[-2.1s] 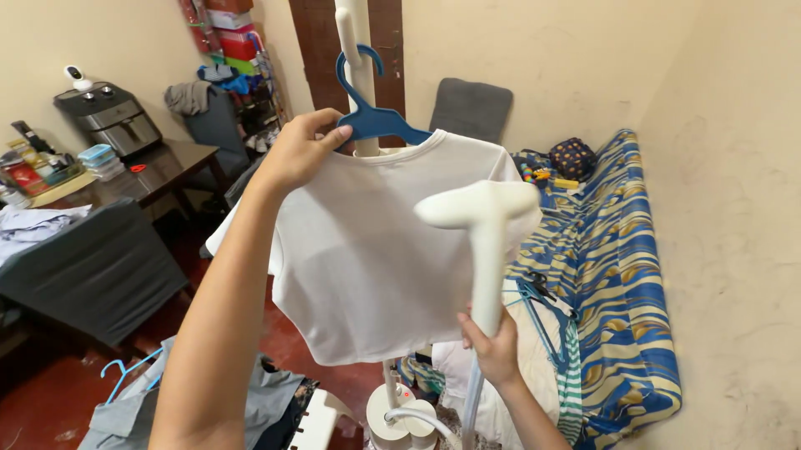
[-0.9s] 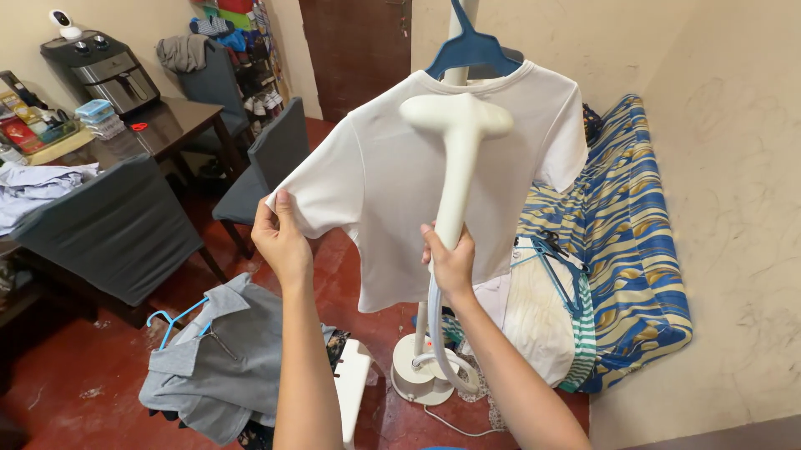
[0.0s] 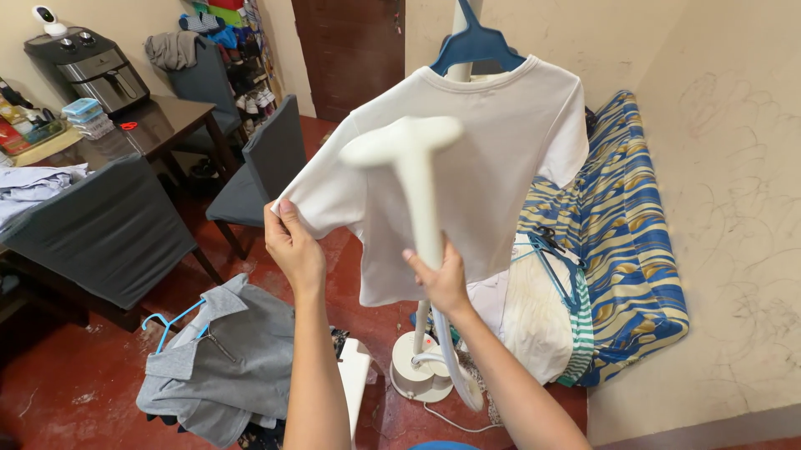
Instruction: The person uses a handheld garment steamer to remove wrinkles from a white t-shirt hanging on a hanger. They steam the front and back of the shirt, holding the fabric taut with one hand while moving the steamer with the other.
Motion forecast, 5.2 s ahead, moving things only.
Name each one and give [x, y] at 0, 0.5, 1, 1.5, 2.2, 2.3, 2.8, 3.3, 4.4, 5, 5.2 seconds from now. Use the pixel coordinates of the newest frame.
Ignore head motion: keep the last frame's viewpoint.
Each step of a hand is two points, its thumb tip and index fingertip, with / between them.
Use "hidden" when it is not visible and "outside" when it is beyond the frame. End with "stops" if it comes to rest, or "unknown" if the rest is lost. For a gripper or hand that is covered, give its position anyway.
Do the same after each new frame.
white garment steamer wand: [419, 194] [399, 203] [411, 218] [416, 227] [468, 212] [468, 212] [477, 221] [488, 222] [499, 158] [483, 162] [492, 157]
white t-shirt: [444, 185] [444, 187] [446, 184] [446, 182] [445, 178] [445, 178] [441, 179] [440, 177] [433, 189] [431, 186] [425, 180]
left hand: [285, 202]/[298, 202] [282, 205]/[299, 210] [282, 206]/[290, 207] [282, 205]/[291, 205] [281, 206]/[290, 210] [280, 206]/[290, 211] [276, 205]/[287, 215] [274, 203]/[284, 213] [276, 208]/[285, 217] [287, 201]/[289, 204] [308, 208]/[284, 203]
right hand: [407, 251]/[418, 244] [401, 264]/[413, 244] [414, 279]/[423, 258] [420, 288]/[429, 265] [444, 270]/[454, 262] [445, 271]/[455, 265] [451, 275]/[460, 268] [459, 276]/[467, 268] [467, 218]/[477, 213] [459, 220]/[468, 214] [465, 212]/[473, 208]

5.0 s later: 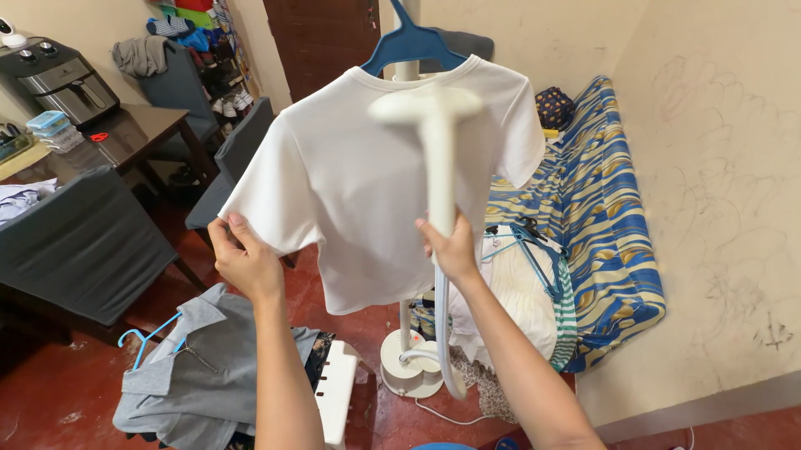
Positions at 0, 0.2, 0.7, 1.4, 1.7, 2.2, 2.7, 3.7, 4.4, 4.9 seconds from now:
white garment steamer wand: [439, 160] [449, 154] [414, 165] [453, 189] [491, 178] [507, 192] [502, 189] [505, 189] [499, 195] [495, 195]
white t-shirt: [394, 186] [386, 181] [386, 181] [384, 177] [401, 172] [412, 169] [417, 167] [422, 165] [424, 164] [430, 161]
left hand: [232, 215]/[237, 218] [255, 221]/[228, 217] [450, 196]/[431, 196] [483, 226]/[465, 231] [517, 216]/[496, 214] [531, 230]/[512, 227] [525, 227]/[506, 221] [524, 235]/[505, 230] [517, 240]/[502, 227] [513, 235]/[498, 230]
right hand: [419, 220]/[429, 213] [424, 212]/[434, 207] [435, 248]/[436, 213] [566, 137]/[563, 131] [592, 137]/[595, 138] [604, 143]/[603, 144] [606, 137]/[605, 139] [606, 134]/[614, 133] stops

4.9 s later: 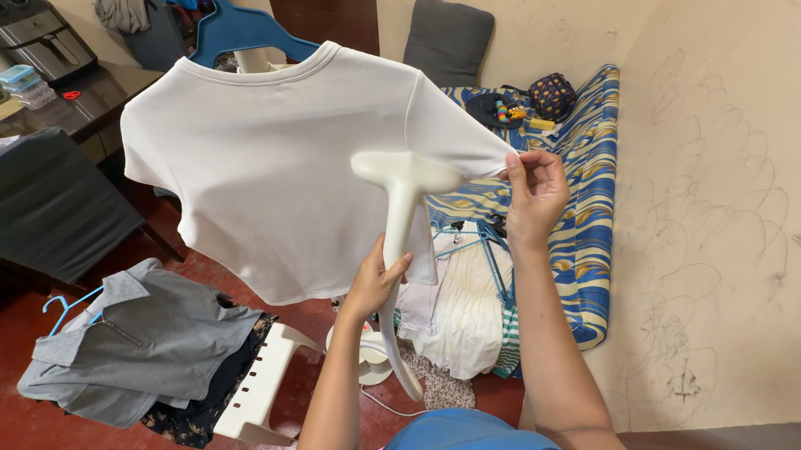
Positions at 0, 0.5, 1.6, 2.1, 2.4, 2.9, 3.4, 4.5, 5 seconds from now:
white garment steamer wand: [400, 207] [388, 182] [374, 241] [368, 227] [377, 260] [363, 222] [348, 204] [343, 261] [338, 249]
white t-shirt: [298, 172] [297, 170] [301, 167] [303, 165] [305, 164] [291, 170] [291, 170] [303, 173] [306, 187]
left hand: [411, 254]/[402, 245] [404, 236]/[395, 225] [397, 275]/[390, 270] [392, 264]/[383, 262] [398, 294]/[387, 284] [393, 255]/[377, 255] [286, 254]/[271, 249] [265, 264]/[261, 262] [272, 284]/[268, 281]
right hand: [511, 156]/[521, 157] [510, 155]/[520, 157] [511, 150]/[518, 150] [509, 148]/[517, 151] [506, 151]/[515, 151] [395, 307]/[385, 268] [357, 267]/[367, 252] [333, 307]/[347, 299] [317, 301]/[329, 298]

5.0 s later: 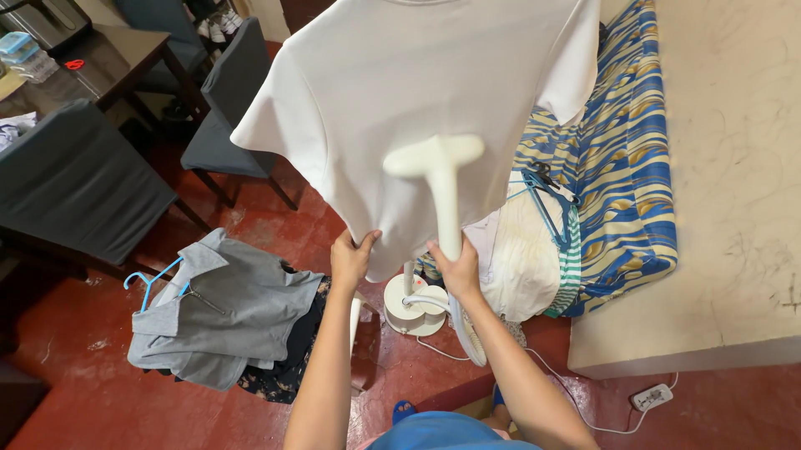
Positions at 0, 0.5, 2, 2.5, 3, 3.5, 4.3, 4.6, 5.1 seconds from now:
white garment steamer wand: [444, 191] [413, 191] [403, 265] [399, 262] [396, 228] [377, 230] [381, 200] [376, 205] [359, 205]
white t-shirt: [423, 125] [419, 124] [404, 129] [404, 130] [406, 132] [409, 129] [413, 127] stops
left hand: [378, 232]/[369, 232] [371, 263]/[363, 258] [345, 289]/[348, 288] [339, 292]/[341, 294] [337, 297]/[339, 296] [335, 297]/[338, 296] [342, 300]/[345, 299] [343, 299]/[346, 298] [350, 302]/[354, 301]
right hand: [429, 244]/[438, 240] [408, 246]/[420, 238] [413, 313]/[423, 297] [409, 310]/[420, 297] [401, 278]/[413, 262] [391, 275]/[404, 263] [387, 252]/[402, 242] [382, 254]/[397, 245] [372, 259]/[388, 251]

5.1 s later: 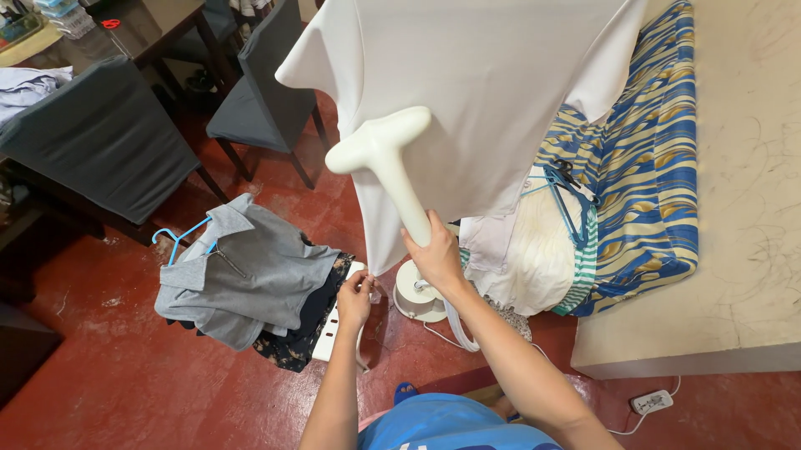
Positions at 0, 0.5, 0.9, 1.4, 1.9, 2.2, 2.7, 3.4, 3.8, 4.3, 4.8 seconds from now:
white garment steamer wand: [396, 179] [406, 204] [415, 232] [399, 183] [415, 229] [400, 190] [424, 241] [417, 237] [439, 228] [462, 204] [459, 173]
left hand: [371, 276]/[374, 277] [378, 280]/[381, 281] [378, 280]/[380, 278] [381, 281]/[383, 282] [376, 282]/[379, 283] [386, 288]/[388, 288] [376, 277]/[379, 277] [443, 271]/[435, 271] [468, 263]/[460, 265] [499, 236]/[484, 240] [493, 206]/[481, 217]
right hand: [404, 232]/[419, 226] [414, 251]/[429, 245] [423, 279]/[435, 266] [409, 233]/[423, 225] [430, 274]/[441, 263] [417, 239]/[430, 229] [437, 286]/[450, 273] [454, 280]/[448, 260] [517, 157]/[541, 128] [537, 174]/[536, 173] [524, 224]/[524, 225]

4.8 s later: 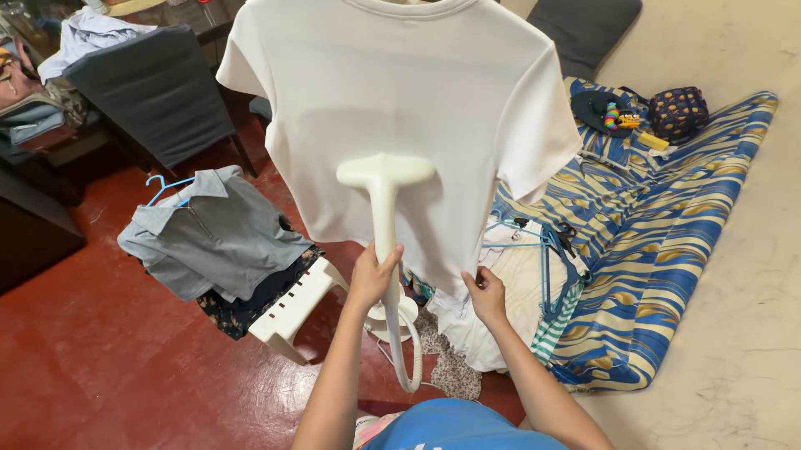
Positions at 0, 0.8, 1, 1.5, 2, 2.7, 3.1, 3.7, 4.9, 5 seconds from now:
white garment steamer wand: [383, 204] [379, 187] [382, 232] [378, 218] [392, 260] [411, 269] [412, 270] [409, 276] [407, 275] [404, 263]
left hand: [402, 245]/[396, 253] [399, 230]/[394, 237] [400, 267]/[395, 274] [396, 257]/[391, 262] [405, 292]/[401, 295] [420, 303]/[414, 304] [420, 307]/[415, 308] [417, 308]/[414, 314] [417, 308]/[409, 313] [414, 295]/[406, 300]
right hand: [463, 274]/[466, 275] [466, 278]/[468, 279] [467, 278]/[469, 278] [483, 271]/[483, 270] [494, 268]/[492, 265] stops

